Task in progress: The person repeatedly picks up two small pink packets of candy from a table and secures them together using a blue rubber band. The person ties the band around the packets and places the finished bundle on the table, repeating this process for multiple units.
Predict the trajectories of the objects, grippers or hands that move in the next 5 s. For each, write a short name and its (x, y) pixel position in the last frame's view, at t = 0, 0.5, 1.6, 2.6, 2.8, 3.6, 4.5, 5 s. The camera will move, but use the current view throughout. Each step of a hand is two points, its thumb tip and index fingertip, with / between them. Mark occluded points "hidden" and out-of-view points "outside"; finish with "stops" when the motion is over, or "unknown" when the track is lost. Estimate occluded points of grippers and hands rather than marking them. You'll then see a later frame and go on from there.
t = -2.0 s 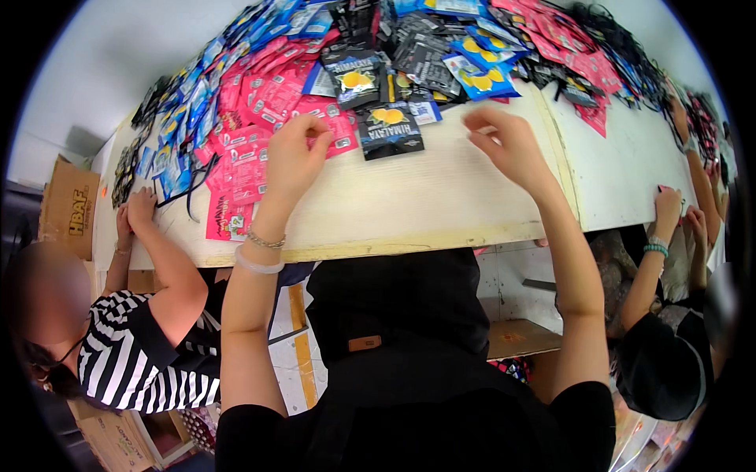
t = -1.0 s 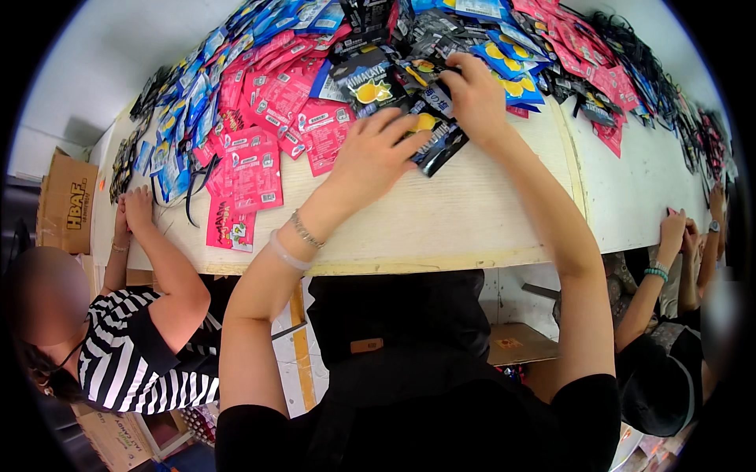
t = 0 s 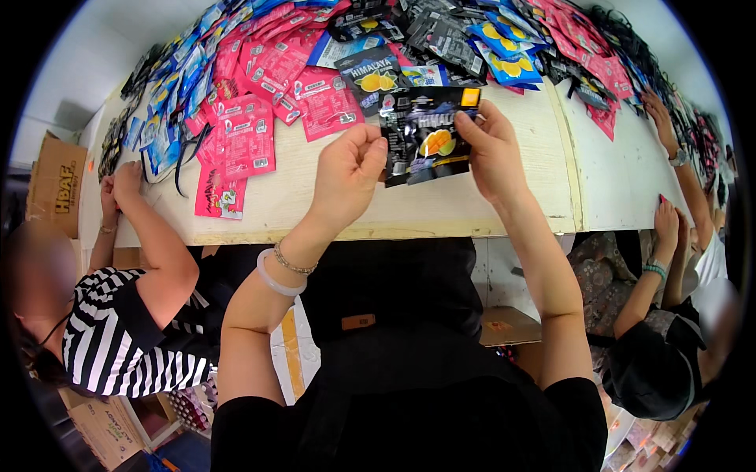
pink candy packet (front of the packet stack): (328, 104) (328, 104) (528, 146) (446, 155) (428, 168) (393, 144) (371, 170) (370, 172)
black mango candy packet: (437, 135) (483, 156) hidden hidden hidden hidden hidden hidden
blue lemon candy packet: (423, 78) (423, 78) (434, 91) hidden hidden (450, 151) (429, 174) (431, 176)
left hand: (382, 144)/(384, 138) (347, 117)/(333, 111) (442, 116)/(442, 82) (433, 154)/(427, 145) (424, 167)/(416, 150) (395, 117)/(399, 108) (381, 134)/(388, 129) (379, 135)/(385, 132)
right hand: (457, 114)/(453, 106) (458, 171)/(458, 146) (506, 160)/(518, 139) (439, 177)/(463, 151) (432, 186)/(448, 149) (505, 97)/(514, 63) (645, 86)/(664, 92) (643, 87)/(661, 93)

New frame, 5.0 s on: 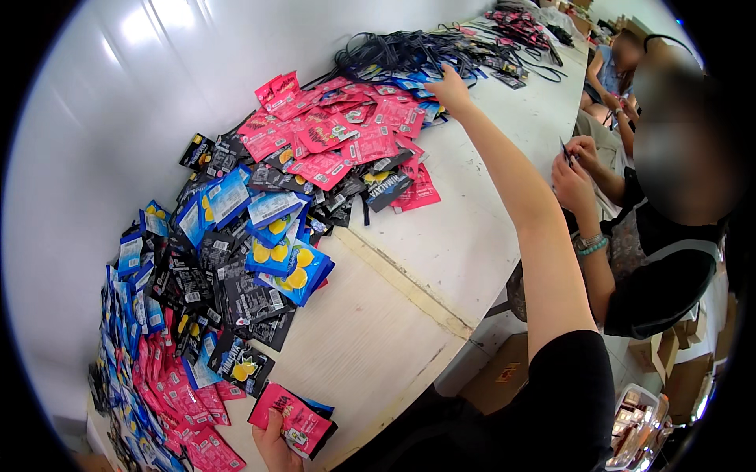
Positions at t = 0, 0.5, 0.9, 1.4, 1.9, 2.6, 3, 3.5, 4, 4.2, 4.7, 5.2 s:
pink candy packet (front of the packet stack): (291, 420) (295, 420) (298, 419) (299, 423) (300, 427) (331, 471) (286, 454) (242, 465) outside outside outside outside
blue lemon candy packet: (320, 409) (324, 409) (327, 407) (328, 411) (328, 413) (360, 458) (307, 436) hidden hidden hidden hidden hidden
dark blue ribbon: hidden hidden hidden hidden (290, 165) (253, 308) (325, 429) (358, 381) (408, 448) (423, 424) (389, 442) (389, 442)
dark blue ribbon: hidden hidden hidden hidden hidden (343, 228) (366, 291) (285, 307) (367, 318) stops
left hand: (269, 407)/(272, 394) (275, 407)/(279, 392) (276, 407)/(277, 395) (279, 411)/(278, 399) (279, 417)/(279, 406) (299, 461)/(305, 442) (261, 448)/(264, 430) (230, 462)/(226, 451) outside/(369, 466) outside/(369, 463) outside/(390, 467) outside/(384, 461)
right hand: (423, 87)/(442, 66) (419, 94)/(436, 68) (410, 105)/(424, 76) (375, 134)/(373, 108) (287, 170)/(298, 159) (287, 348)/(282, 348) (336, 424)/(320, 421) (333, 342)/(329, 346) (427, 447)/(401, 437) (406, 470)/(397, 453) (410, 470)/(403, 464) (396, 463)/(396, 458)

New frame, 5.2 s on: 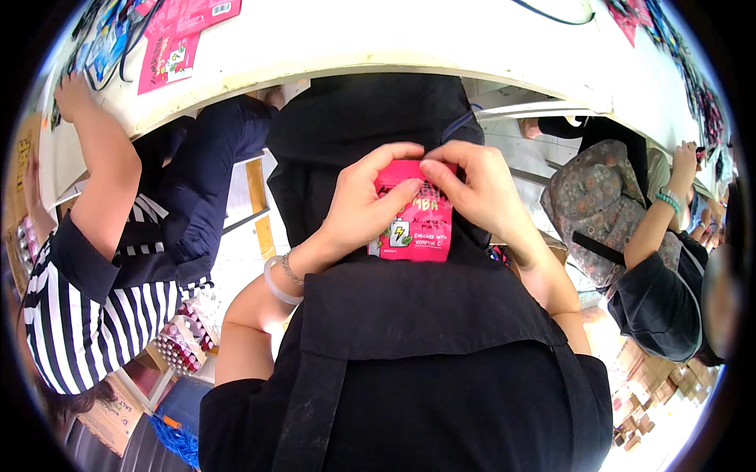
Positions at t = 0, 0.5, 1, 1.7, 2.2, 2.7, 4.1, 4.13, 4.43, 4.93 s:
pink candy packet (front of the packet stack): (415, 212) (406, 183) (422, 196) (403, 183) (393, 161) (387, 138) (405, 179) (410, 170) (516, 97) (554, 87)
dark blue ribbon: (458, 124) (467, 125) (462, 126) (456, 121) (395, 166) (391, 152) (399, 152) (404, 140) (526, 96) (552, 120)
left hand: (416, 187)/(416, 149) (410, 167)/(400, 153) (371, 120)/(411, 125) (398, 159)/(407, 152) (386, 157)/(401, 151) (379, 119)/(398, 122) (421, 167)/(399, 120) (424, 153)/(402, 104) (460, 145)/(469, 99) (490, 196)/(494, 194)
right hand: (435, 160)/(432, 158) (414, 198)/(414, 169) (415, 220)/(409, 193) (403, 192)/(402, 169) (396, 188)/(372, 173) (400, 189)/(378, 175) (396, 201)/(392, 159) (399, 190)/(397, 148) (517, 98)/(507, 72) (566, 93)/(551, 58)

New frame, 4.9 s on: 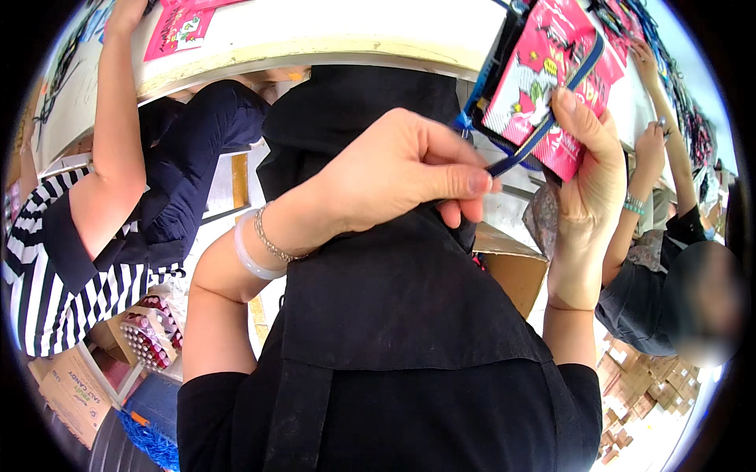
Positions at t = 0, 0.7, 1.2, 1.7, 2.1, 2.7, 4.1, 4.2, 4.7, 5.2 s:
pink candy packet (front of the packet stack): (553, 90) (447, 186) (434, 210) (458, 211) (565, 182) (578, 147) (511, 168) (502, 166) (545, 177) (537, 156)
blue lemon candy packet: hidden hidden hidden hidden (530, 194) (541, 188) (477, 172) (464, 172) (510, 198) (498, 166)
dark blue ribbon: (550, 118) (462, 168) (447, 184) (476, 185) (527, 117) (517, 102) (461, 163) (464, 99) (492, 116) (482, 117)
left hand: (491, 183)/(492, 185) (401, 124)/(411, 115) (420, 168)/(433, 164) (439, 137)/(476, 112) (498, 125)/(506, 114) (478, 125)/(482, 113) (428, 126)/(439, 116) (437, 125)/(446, 112) (477, 92)/(479, 96) (464, 89)/(464, 87)
right hand: (564, 95)/(552, 66) (445, 206)/(436, 162) (426, 235)/(430, 187) (452, 234)/(452, 183) (571, 195)/(553, 135) (590, 153)/(538, 92) (531, 164)/(479, 127) (517, 165)/(471, 128) (550, 169)/(465, 125) (549, 168)/(508, 112)

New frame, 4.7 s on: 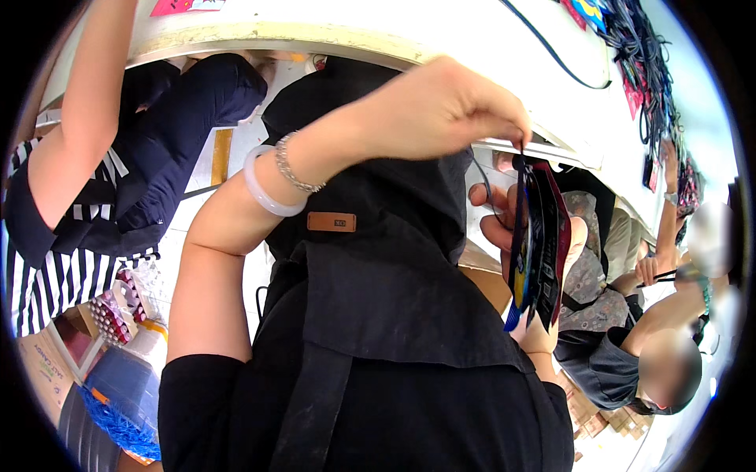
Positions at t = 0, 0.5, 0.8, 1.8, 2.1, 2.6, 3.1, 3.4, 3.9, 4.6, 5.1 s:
pink candy packet (front of the packet stack): (555, 242) (546, 210) (532, 211) (479, 199) (451, 205) (411, 185) (396, 206) (388, 193) (389, 178) (395, 179) (403, 189)
blue lemon candy packet: (519, 254) (506, 211) (499, 216) (437, 195) hidden hidden hidden hidden hidden hidden hidden
dark blue ribbon: (521, 171) (502, 160) (488, 175) (502, 179) (461, 194) (419, 178) (399, 206) (388, 191) (394, 178) (399, 179) (404, 176)
left hand: (515, 145)/(514, 147) (492, 127)/(490, 123) (492, 145)/(492, 142) (436, 175)/(458, 147) (394, 197)/(415, 193) (350, 193)/(384, 186) (384, 220)/(385, 199) (375, 206)/(380, 183) (382, 196)/(375, 175) (344, 170)/(333, 179) (404, 194)/(400, 192)
right hand: (562, 236)/(489, 169) (556, 226)/(526, 158) (537, 218)/(501, 155) (487, 217)/(475, 170) (441, 225)/(450, 165) (410, 196)/(419, 171) (404, 244)/(415, 210) (437, 220)/(441, 218) (402, 197)/(418, 199) (400, 188)/(403, 183) (424, 209)/(429, 206)

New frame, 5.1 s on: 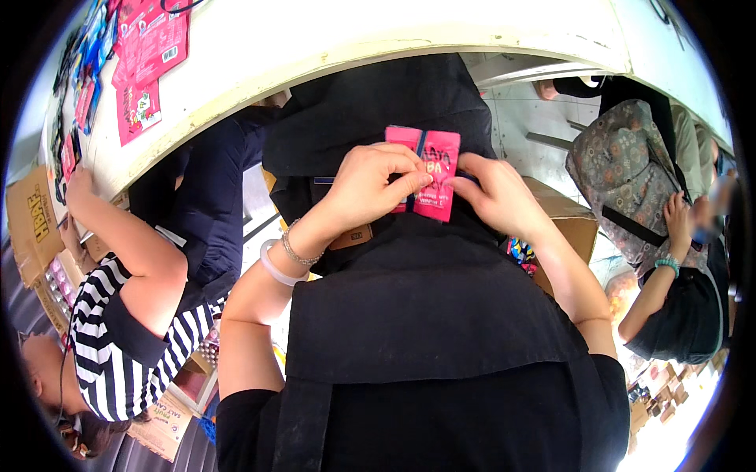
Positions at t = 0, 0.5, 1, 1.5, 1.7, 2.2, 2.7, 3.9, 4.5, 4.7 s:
pink candy packet (front of the packet stack): (423, 172) (440, 160) (444, 177) (437, 178) (442, 180) (445, 174) (433, 171) (450, 182) (434, 178) (436, 179)
dark blue ribbon: (419, 159) (439, 150) (438, 171) (439, 191) (450, 194) (441, 180) (418, 193) (439, 186) (429, 180) (435, 182)
left hand: (423, 179)/(420, 177) (414, 212)/(441, 187) (425, 201)/(439, 180) (417, 193)/(426, 183) (422, 195)/(429, 184) (425, 199)/(427, 186) (426, 165)/(413, 177) (411, 183)/(402, 185) (414, 200)/(415, 189) (426, 186)/(428, 181)
right hand: (451, 185)/(459, 178) (406, 206)/(409, 207) (434, 182)/(447, 173) (481, 198)/(466, 195) (495, 189)/(482, 186) (449, 196)/(439, 176) (442, 201)/(432, 186) (477, 200)/(462, 185) (468, 200)/(440, 181) (463, 199)/(444, 179)

